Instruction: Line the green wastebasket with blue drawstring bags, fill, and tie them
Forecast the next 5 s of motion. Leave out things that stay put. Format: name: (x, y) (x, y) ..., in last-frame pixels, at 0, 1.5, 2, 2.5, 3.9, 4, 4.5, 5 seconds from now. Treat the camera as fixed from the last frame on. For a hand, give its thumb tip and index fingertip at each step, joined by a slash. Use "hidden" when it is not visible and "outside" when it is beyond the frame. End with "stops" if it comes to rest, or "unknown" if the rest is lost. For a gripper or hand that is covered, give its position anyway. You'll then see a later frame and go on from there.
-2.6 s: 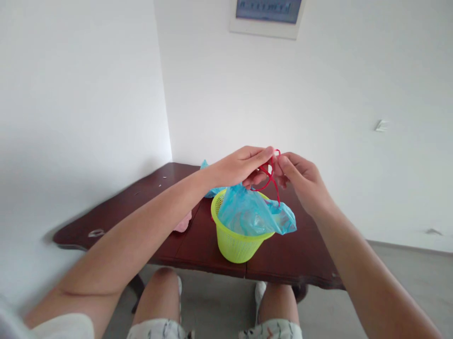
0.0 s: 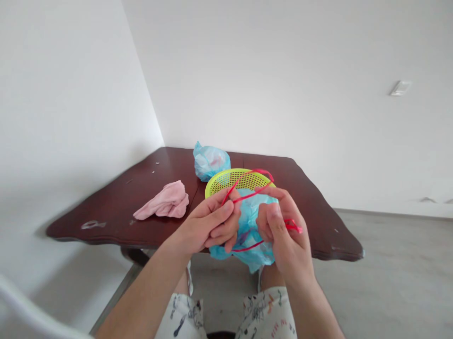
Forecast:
blue drawstring bag: (249, 226) (249, 201) (248, 198) (243, 219) (242, 212) (242, 213) (244, 215) (246, 223)
right hand: (266, 205)/(253, 201) (244, 222)/(230, 206) (235, 225)/(214, 221) (231, 217)/(236, 204) (250, 226)/(241, 218) (249, 226)/(239, 222) (249, 246)/(238, 232) (261, 217)/(248, 226)

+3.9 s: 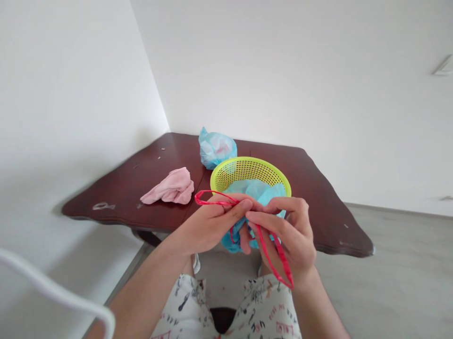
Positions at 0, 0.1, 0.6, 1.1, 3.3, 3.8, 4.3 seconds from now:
blue drawstring bag: (251, 205) (250, 206) (253, 208) (255, 218) (286, 142) (262, 152) (246, 158)
left hand: (255, 199)/(267, 214) (255, 198)/(268, 213) (242, 190)/(252, 201) (251, 212)/(264, 222) (205, 203)/(199, 182) (180, 195)/(165, 183) (180, 197)/(172, 190)
right hand: (259, 221)/(249, 213) (258, 221)/(247, 217) (256, 241)/(246, 229) (271, 212)/(256, 219) (324, 82)/(311, 92) unknown

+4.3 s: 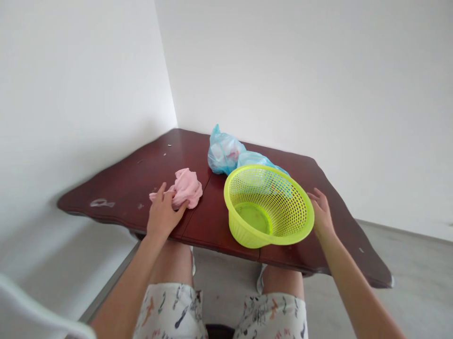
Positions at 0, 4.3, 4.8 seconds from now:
pink cloth: (183, 189) (262, 186) (262, 193)
green mesh wastebasket: (265, 206) (269, 220) (270, 220)
left hand: (185, 200)/(177, 192) (266, 224)/(242, 197) unknown

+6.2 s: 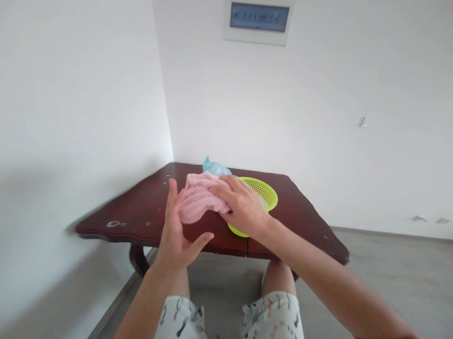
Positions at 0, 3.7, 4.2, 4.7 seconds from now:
blue drawstring bag: (215, 169) hidden (299, 222) (302, 230)
pink cloth: (201, 196) (186, 206) stops

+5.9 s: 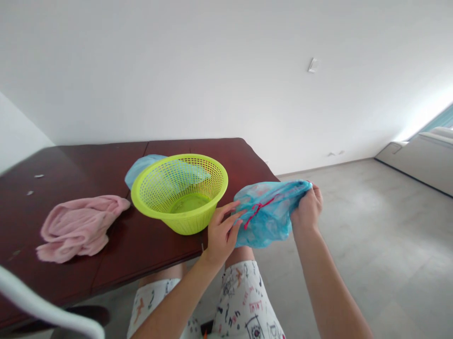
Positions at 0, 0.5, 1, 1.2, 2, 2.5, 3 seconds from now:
blue drawstring bag: (268, 213) (266, 216) (253, 186) (257, 183) (266, 195) (263, 196) (262, 200)
left hand: (238, 221)/(245, 212) (261, 229)/(261, 219) (264, 188)/(264, 197) (258, 186)/(256, 194) (252, 210)/(251, 212) (253, 217)/(252, 221) (237, 225)/(241, 219)
right hand: (307, 179)/(307, 186) (285, 150)/(283, 152) (255, 184)/(267, 156) (269, 193)/(268, 189) (299, 175)/(299, 182) (301, 174)/(304, 183) (308, 182)/(315, 188)

